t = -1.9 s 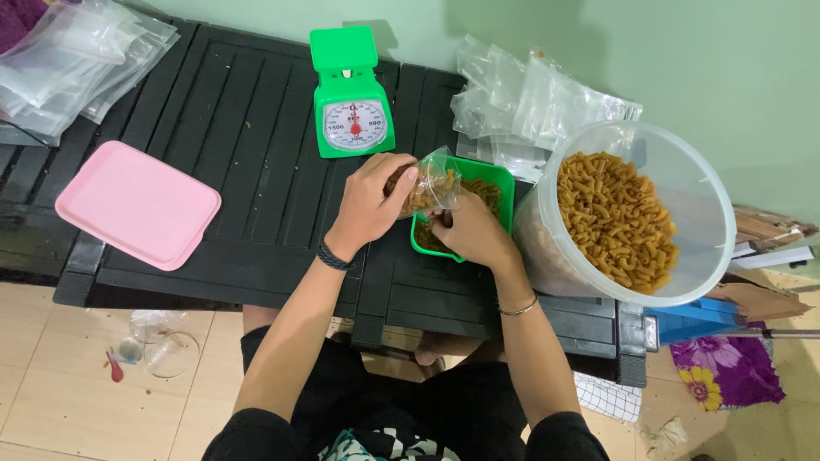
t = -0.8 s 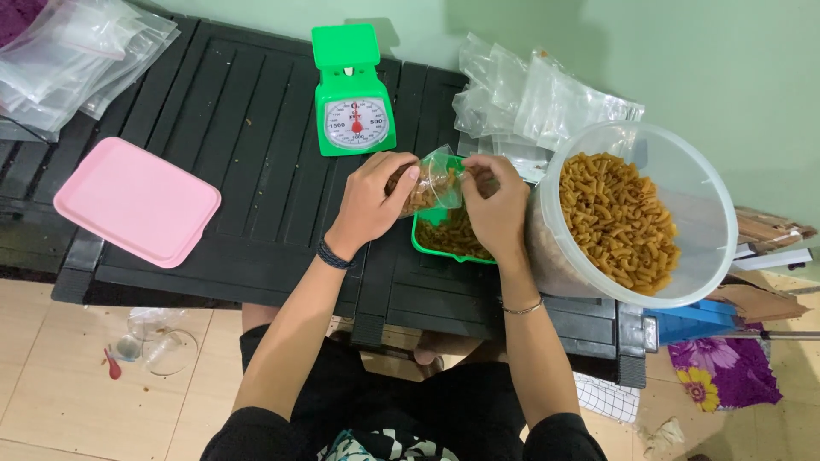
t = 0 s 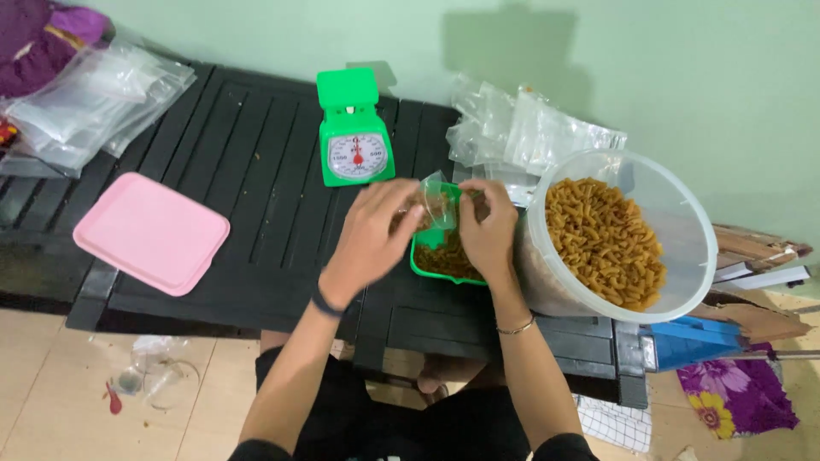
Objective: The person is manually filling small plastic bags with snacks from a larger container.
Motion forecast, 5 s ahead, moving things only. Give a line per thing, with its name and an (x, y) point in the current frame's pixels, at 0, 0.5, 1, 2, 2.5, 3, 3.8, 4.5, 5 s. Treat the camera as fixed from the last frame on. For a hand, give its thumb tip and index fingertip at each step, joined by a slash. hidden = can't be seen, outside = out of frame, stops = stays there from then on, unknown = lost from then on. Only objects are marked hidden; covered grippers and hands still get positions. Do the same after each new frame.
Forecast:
small clear plastic bag of snacks: (413, 213) (396, 214) (398, 215) (396, 213) (396, 212) (398, 214) stops
right hand: (468, 194)/(461, 187) (457, 203)/(447, 193) (458, 204)/(448, 196) (453, 203)/(443, 192) (452, 202)/(443, 194) (456, 197)/(448, 186) (450, 197)/(439, 181) (425, 218)/(420, 206) (407, 228)/(406, 225)

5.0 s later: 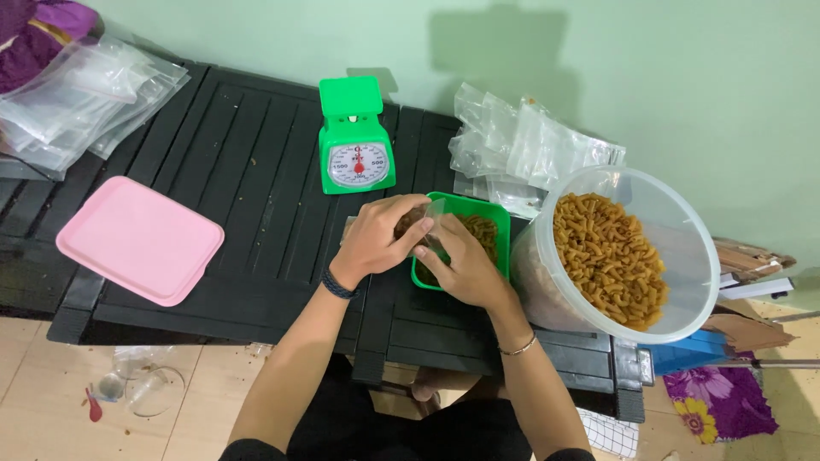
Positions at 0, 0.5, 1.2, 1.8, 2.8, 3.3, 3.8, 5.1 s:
left hand: (430, 218)/(434, 198) (422, 210)/(433, 207) (421, 209)/(434, 205) (419, 207)/(431, 204) (419, 204)/(431, 203) stops
right hand: (410, 242)/(408, 239) (411, 242)/(418, 249) (437, 214)/(439, 244) (461, 204)/(468, 237) (442, 243)/(459, 269) (453, 240)/(453, 244) (450, 241)/(451, 242) (474, 206)/(460, 197)

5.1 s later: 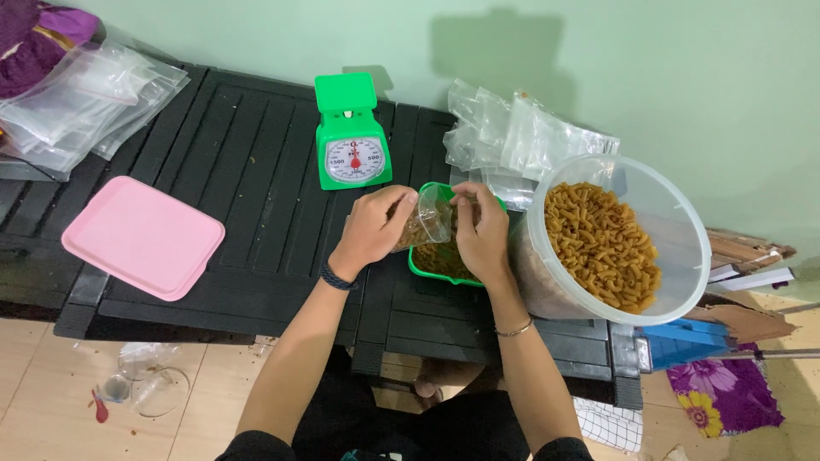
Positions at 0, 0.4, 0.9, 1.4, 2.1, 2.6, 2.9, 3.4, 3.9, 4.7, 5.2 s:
small clear plastic bag of snacks: (413, 222) (397, 215) (405, 218) (407, 219) (415, 225) stops
left hand: (412, 193)/(423, 199) (376, 175)/(407, 185) (387, 174)/(417, 196) (394, 178)/(413, 208) (407, 188)/(393, 227) (407, 189)/(402, 225) (407, 190)/(406, 224) stops
right hand: (468, 197)/(455, 189) (446, 209)/(436, 200) (437, 227)/(427, 220) (434, 234)/(428, 232) (428, 233)/(425, 226) (426, 234)/(423, 227) (427, 233)/(424, 229) (453, 201)/(452, 197) (457, 202)/(452, 199) (441, 227)/(432, 214) (429, 238)/(429, 233)

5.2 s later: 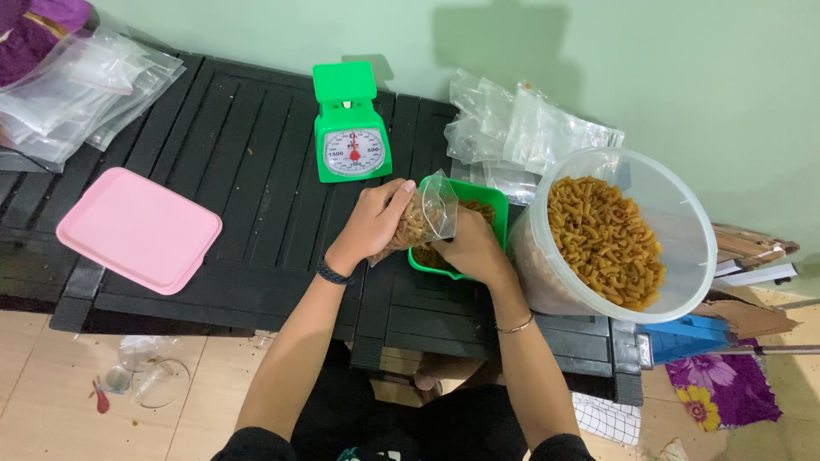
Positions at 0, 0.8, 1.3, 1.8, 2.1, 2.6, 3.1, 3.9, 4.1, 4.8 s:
right hand: (429, 232)/(429, 227) (433, 226)/(433, 223) (445, 205)/(437, 200) (464, 190)/(465, 191) (467, 188)/(462, 186) (426, 244)/(418, 227) (437, 224)/(428, 219) (458, 193)/(463, 188) (461, 193)/(459, 191) (428, 240)/(420, 228)

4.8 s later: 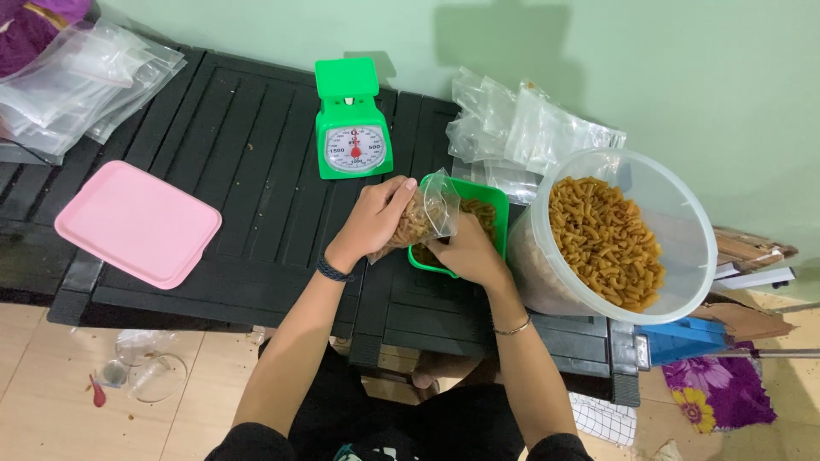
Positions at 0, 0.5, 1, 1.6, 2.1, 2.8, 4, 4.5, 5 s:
right hand: (429, 237)/(421, 226) (434, 213)/(435, 195) (452, 201)/(446, 187) (465, 191)/(465, 182) (471, 193)/(469, 192) (428, 221)/(422, 208) (418, 239)/(428, 246) stops

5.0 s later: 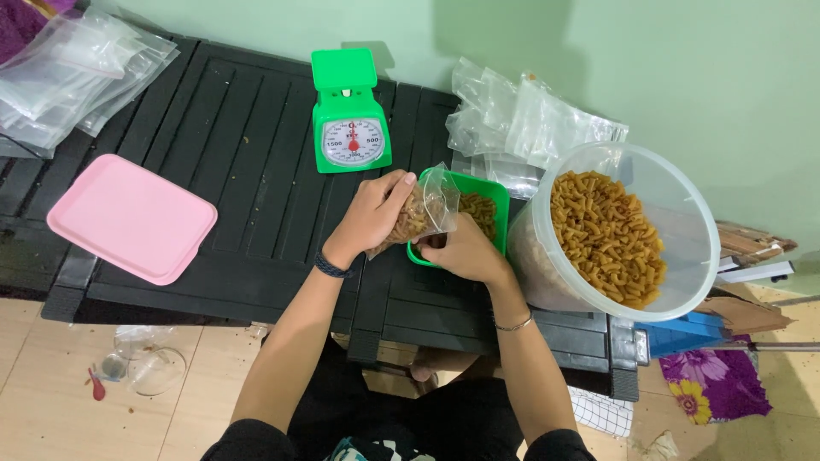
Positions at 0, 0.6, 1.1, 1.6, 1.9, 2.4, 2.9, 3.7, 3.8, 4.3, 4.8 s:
right hand: (419, 240)/(427, 246) (423, 222)/(423, 211) (460, 189)/(457, 182) (458, 188)/(455, 184) (460, 185)/(448, 182) (437, 205)/(426, 192) (423, 229)/(417, 234) (413, 237)/(419, 240) (413, 244)/(416, 245) stops

